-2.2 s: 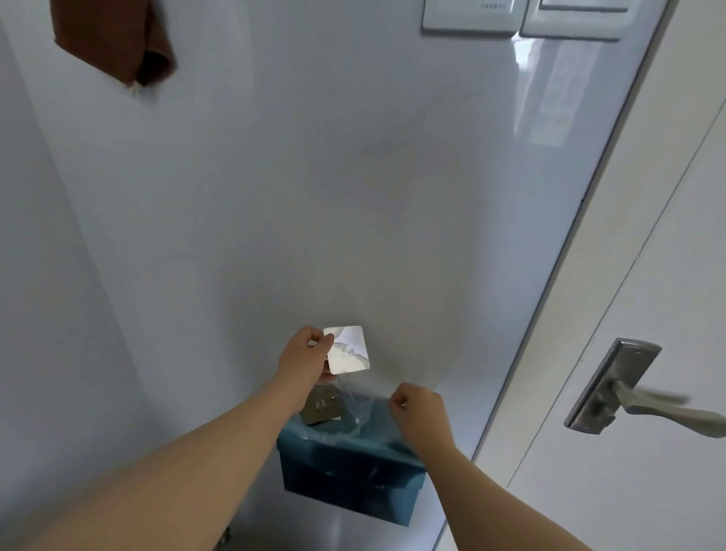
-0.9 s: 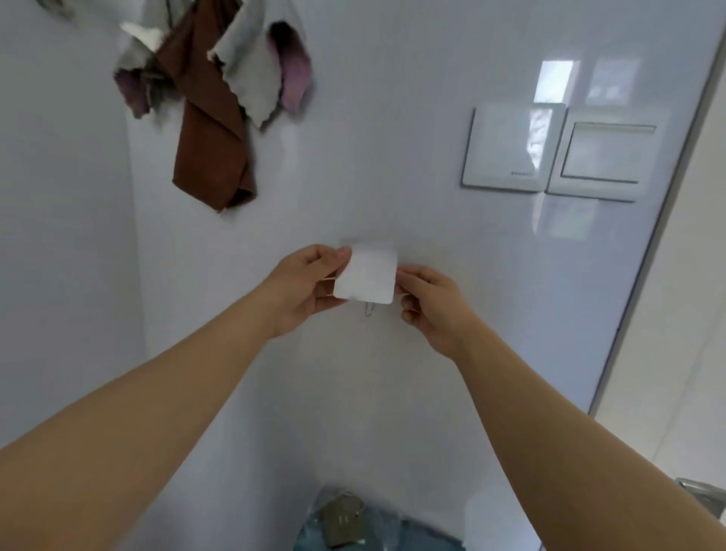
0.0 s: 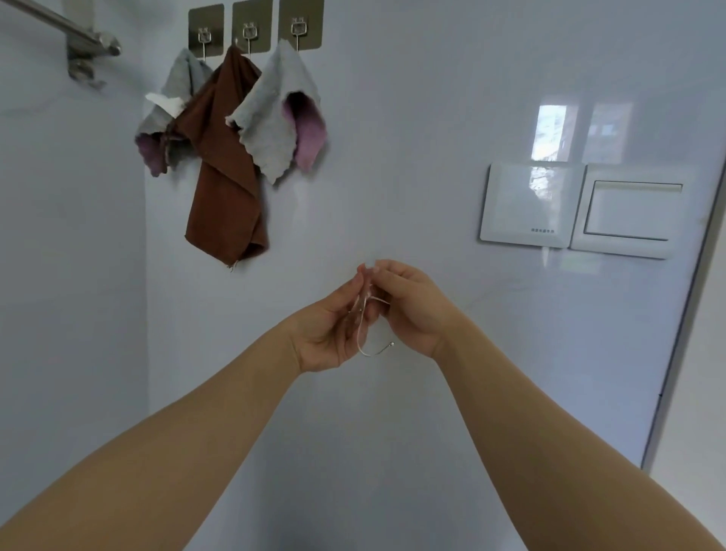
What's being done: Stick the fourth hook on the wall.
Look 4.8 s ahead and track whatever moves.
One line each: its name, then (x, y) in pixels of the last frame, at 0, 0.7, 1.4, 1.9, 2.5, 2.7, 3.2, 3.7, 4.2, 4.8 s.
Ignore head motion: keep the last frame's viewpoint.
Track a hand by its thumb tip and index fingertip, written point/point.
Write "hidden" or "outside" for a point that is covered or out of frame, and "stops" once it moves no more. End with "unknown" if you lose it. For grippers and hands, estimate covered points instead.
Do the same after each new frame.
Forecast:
square metallic adhesive hook: (365, 304) (368, 180) (370, 17) (356, 15) (357, 20) stops
left hand: (364, 277)/(373, 291) (330, 140)/(339, 151) outside outside outside outside outside outside outside (340, 2)/outside
right hand: (360, 270)/(357, 276) (397, 158)/(400, 167) outside outside outside outside outside outside outside outside

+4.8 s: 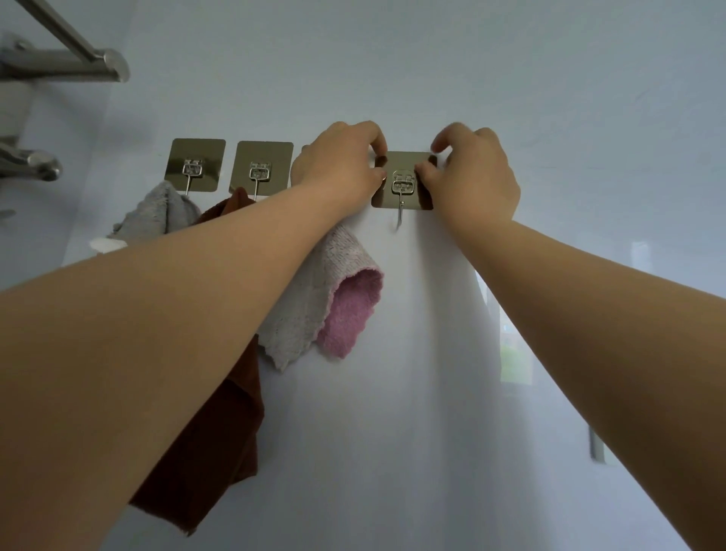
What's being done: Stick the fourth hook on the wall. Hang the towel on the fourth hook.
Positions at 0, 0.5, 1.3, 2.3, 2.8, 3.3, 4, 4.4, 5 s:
pink and grey towel: hidden hidden hidden hidden hidden hidden hidden outside (431, 310)
left hand: (382, 160)/(384, 148) (361, 198)/(374, 188) (218, 312)/(225, 293) unknown
right hand: (432, 155)/(438, 141) (447, 197)/(440, 171) (283, 335)/(282, 325) unknown

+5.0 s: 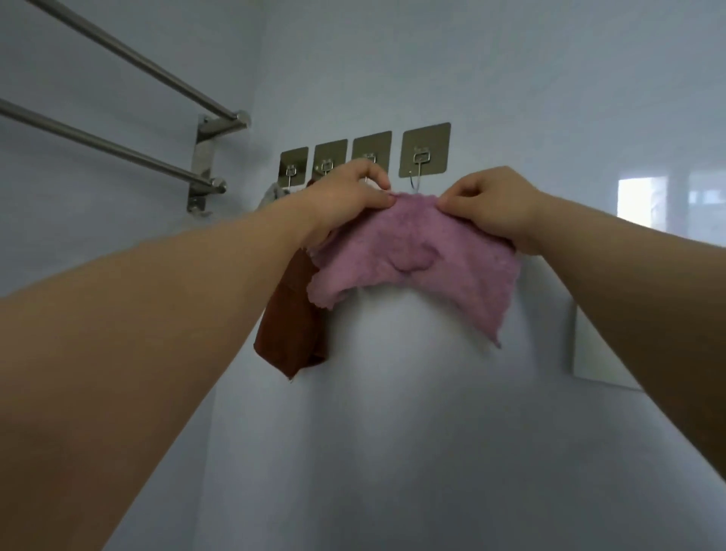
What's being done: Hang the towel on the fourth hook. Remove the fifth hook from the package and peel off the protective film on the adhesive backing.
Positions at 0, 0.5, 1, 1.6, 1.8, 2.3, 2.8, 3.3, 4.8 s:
pink and grey towel: (414, 250) (420, 217) (395, 234) (401, 230) (401, 237) (378, 382) stops
left hand: (392, 199)/(393, 192) (386, 158)/(406, 160) (410, 201)/(407, 183) (414, 238)/(392, 206) (417, 258)/(380, 215) (378, 385)/(352, 348) outside outside outside
right hand: (433, 200)/(434, 211) (453, 144)/(433, 147) (431, 163)/(434, 175) (433, 233)/(433, 223) (436, 257)/(443, 256) (409, 404)/(406, 414) outside outside outside

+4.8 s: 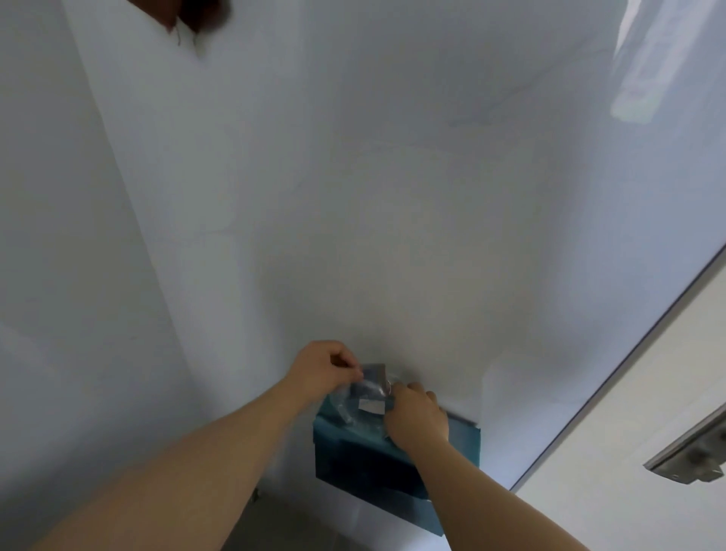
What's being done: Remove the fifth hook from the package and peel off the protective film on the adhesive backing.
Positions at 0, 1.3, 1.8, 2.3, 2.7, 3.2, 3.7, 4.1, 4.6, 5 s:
square metallic adhesive hook: (370, 382) (377, 349) (386, 319) (361, 335) (349, 295) (355, 256) (321, 209) (329, 205) (327, 201) (299, 194)
left hand: (360, 373)/(358, 369) (361, 347)/(360, 337) (362, 308)/(371, 312) (364, 335)/(359, 307) (351, 275)/(352, 265) (353, 230)/(359, 228) (321, 209)/(317, 198) (334, 222)/(324, 210) (321, 204)/(343, 201) (296, 177)/(305, 189)
right hand: (396, 403)/(392, 388) (407, 352)/(395, 358) (409, 323)/(402, 326) (399, 317)/(394, 323) (397, 285)/(392, 286) (370, 238)/(372, 252) (343, 215)/(346, 216) (347, 213)/(348, 201) (359, 188)/(354, 171) (334, 197)/(319, 195)

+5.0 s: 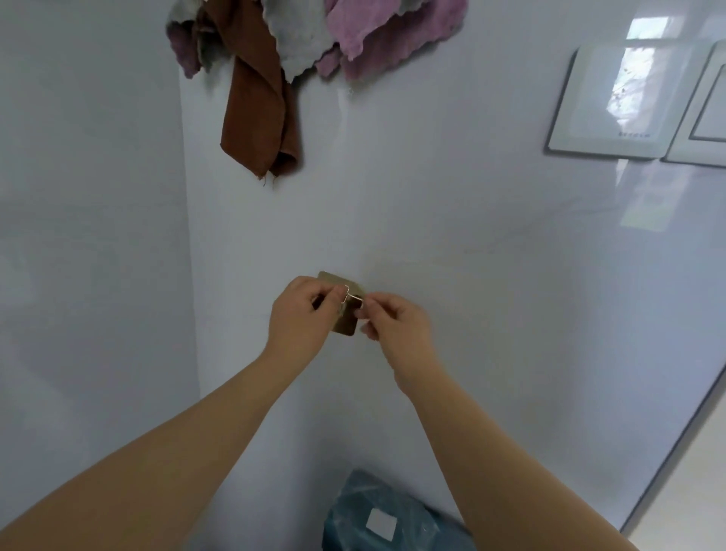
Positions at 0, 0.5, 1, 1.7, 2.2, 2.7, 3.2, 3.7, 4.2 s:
square metallic adhesive hook: (341, 302) (351, 306) (351, 300) (349, 306) (340, 297) (354, 298) (349, 309) (358, 312) (354, 314)
left hand: (338, 284)/(343, 293) (348, 302)/(355, 300) (354, 306)/(353, 285) (344, 300)/(347, 288) (333, 288)/(336, 279) (343, 285)/(330, 276) (370, 294)/(353, 287) (373, 305)/(361, 294) (366, 314)/(358, 308)
right hand: (367, 301)/(355, 300) (357, 316)/(357, 299) (367, 310)/(362, 302) (358, 318)/(358, 315) (345, 318)/(355, 317) (367, 306)/(371, 311) (369, 283)/(361, 295) (367, 289)/(367, 296) (365, 304)/(357, 315)

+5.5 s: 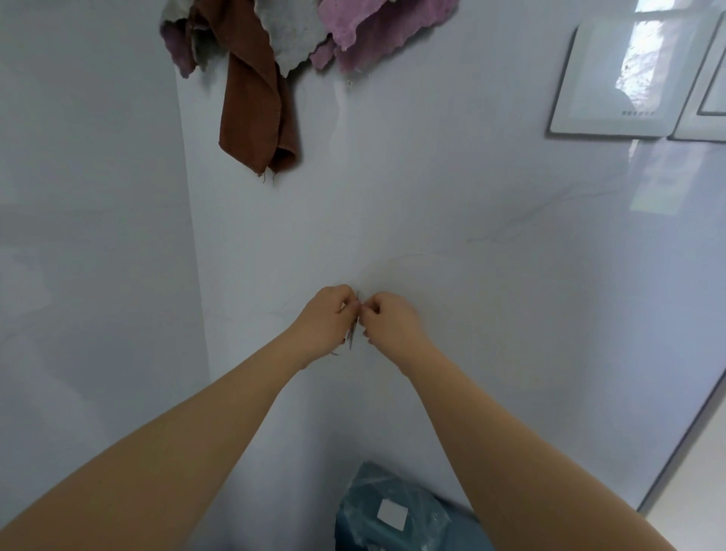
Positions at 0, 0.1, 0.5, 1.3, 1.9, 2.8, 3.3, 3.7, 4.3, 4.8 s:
square metallic adhesive hook: (354, 322) (355, 322) (360, 322) (366, 317) (359, 320) (367, 316) (361, 318) (363, 304) (370, 295) (369, 293)
left hand: (354, 297)/(355, 316) (355, 299)/(358, 317) (358, 298)/(357, 308) (356, 292)/(361, 298) (360, 290)/(359, 306) (357, 284)/(358, 296) (356, 286)/(359, 298) (345, 293)/(348, 294) (353, 291)/(360, 288) (348, 286)/(354, 285)
right hand: (364, 304)/(359, 315) (365, 305)/(360, 314) (363, 301)/(359, 312) (372, 293)/(374, 305) (367, 297)/(362, 313) (379, 301)/(367, 310) (367, 291)/(360, 308) (370, 292)/(369, 303) (382, 294)/(385, 297) (385, 293)/(384, 298)

